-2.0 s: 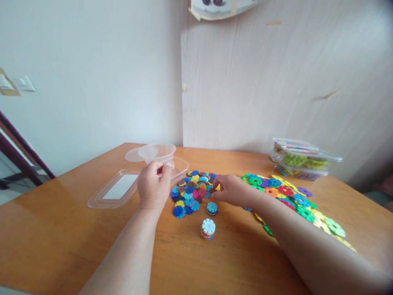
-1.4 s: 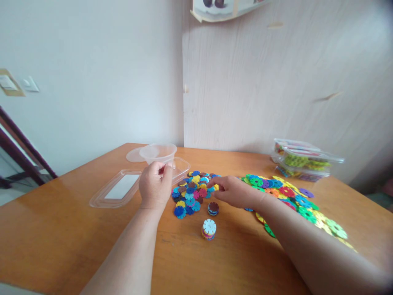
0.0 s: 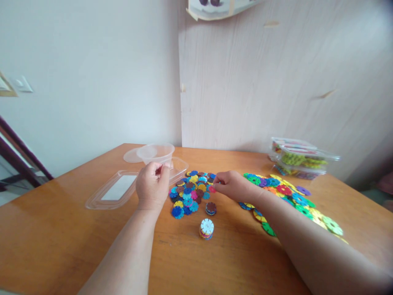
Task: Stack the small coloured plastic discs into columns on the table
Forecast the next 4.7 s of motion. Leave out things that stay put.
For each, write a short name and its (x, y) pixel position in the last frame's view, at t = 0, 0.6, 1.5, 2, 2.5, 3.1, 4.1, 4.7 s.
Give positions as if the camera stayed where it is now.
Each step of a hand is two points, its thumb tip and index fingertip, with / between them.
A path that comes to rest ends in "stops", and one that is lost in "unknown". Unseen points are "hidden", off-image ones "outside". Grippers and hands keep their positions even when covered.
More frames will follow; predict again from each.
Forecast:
red plastic disc: (212, 189) (211, 205) (211, 205) hidden hidden hidden hidden hidden
teal plastic disc: hidden (209, 188) (210, 193) (211, 206) stops
yellow plastic disc: (201, 188) (201, 188) (201, 188) (201, 188) (201, 188) (209, 186) (212, 205) (213, 201)
right hand: (216, 188)/(217, 190) (215, 195)/(214, 196) (214, 189)/(216, 192) (216, 200)/(222, 201) (214, 194)/(214, 196) (210, 192)/(209, 190) (215, 193)/(215, 193) (209, 198)/(201, 195)

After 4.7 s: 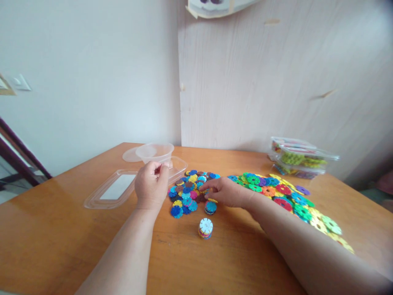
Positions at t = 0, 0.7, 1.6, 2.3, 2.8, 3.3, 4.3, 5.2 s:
brown plastic disc: (202, 197) (214, 194) (211, 204) (211, 204) (211, 204) (211, 204) hidden hidden
teal plastic disc: hidden hidden hidden (208, 195) (211, 194) (211, 194) (211, 204) (211, 204)
right hand: (208, 197)/(200, 194) (214, 191)/(214, 195) (217, 216)/(210, 209) (213, 200)/(212, 195) (217, 199)/(217, 196) (216, 198)/(215, 194) (214, 201)/(211, 199) (212, 193)/(209, 189)

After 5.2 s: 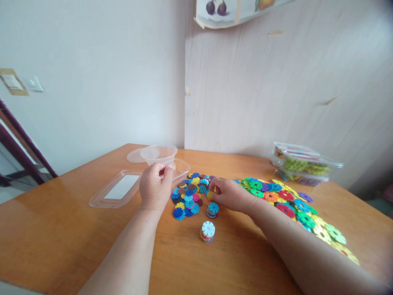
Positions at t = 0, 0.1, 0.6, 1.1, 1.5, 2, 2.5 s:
yellow plastic disc: (211, 195) (212, 195) (214, 206) (214, 206) (214, 206) hidden hidden
teal plastic disc: hidden hidden hidden (210, 192) (214, 186) (215, 206) (214, 204)
right hand: (214, 196)/(211, 193) (214, 194)/(215, 193) (215, 200)/(220, 202) (211, 197)/(208, 193) (216, 184)/(219, 189) (215, 200)/(224, 204) (216, 203)/(228, 208)

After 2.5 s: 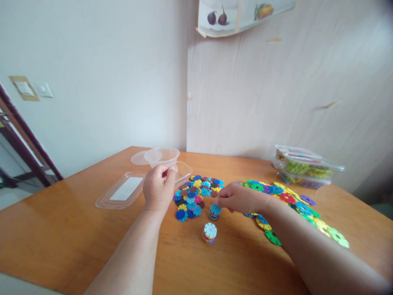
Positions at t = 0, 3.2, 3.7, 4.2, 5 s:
right hand: (218, 205)/(229, 210) (241, 210)/(239, 214) (240, 210)/(240, 213) (241, 214)/(241, 214) (243, 224)/(246, 220)

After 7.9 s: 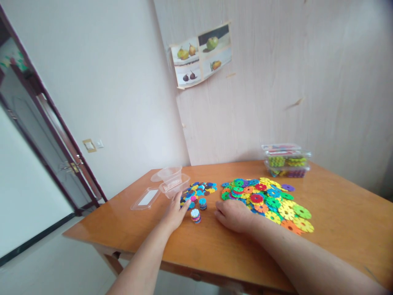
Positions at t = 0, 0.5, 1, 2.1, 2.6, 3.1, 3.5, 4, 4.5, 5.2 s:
pile of small coloured discs: (196, 194) (199, 192) (203, 190) (204, 193) stops
dark blue plastic disc: hidden hidden hidden (195, 198) (195, 198) (195, 198) (195, 198) (195, 198) (187, 206) (187, 208)
left hand: (189, 201)/(184, 191) (195, 202)/(189, 190) (201, 196)/(195, 185) (159, 176)/(160, 183) (164, 183)/(163, 181) unknown
right hand: (218, 212)/(221, 214) (217, 212)/(222, 215) (219, 208)/(223, 213) (219, 198)/(224, 206) (210, 192)/(211, 196) (197, 189)/(199, 190) (201, 188)/(201, 188) (199, 193)/(199, 191) (187, 207)/(186, 203) (191, 200)/(188, 198)

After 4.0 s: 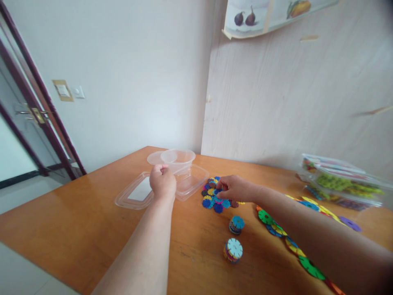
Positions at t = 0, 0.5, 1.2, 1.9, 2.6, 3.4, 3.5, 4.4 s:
dark blue plastic disc: (219, 207) (204, 216) (202, 217) (202, 217) (202, 217) hidden hidden hidden
teal plastic disc: hidden hidden hidden (209, 203) (209, 204) (203, 216) (203, 216) hidden
right hand: (220, 198)/(218, 194) (208, 219)/(204, 211) (212, 209)/(205, 202) (216, 209)/(208, 199) (213, 207)/(209, 204) (210, 205)/(208, 204) (213, 203)/(208, 201) (220, 212)/(212, 206)

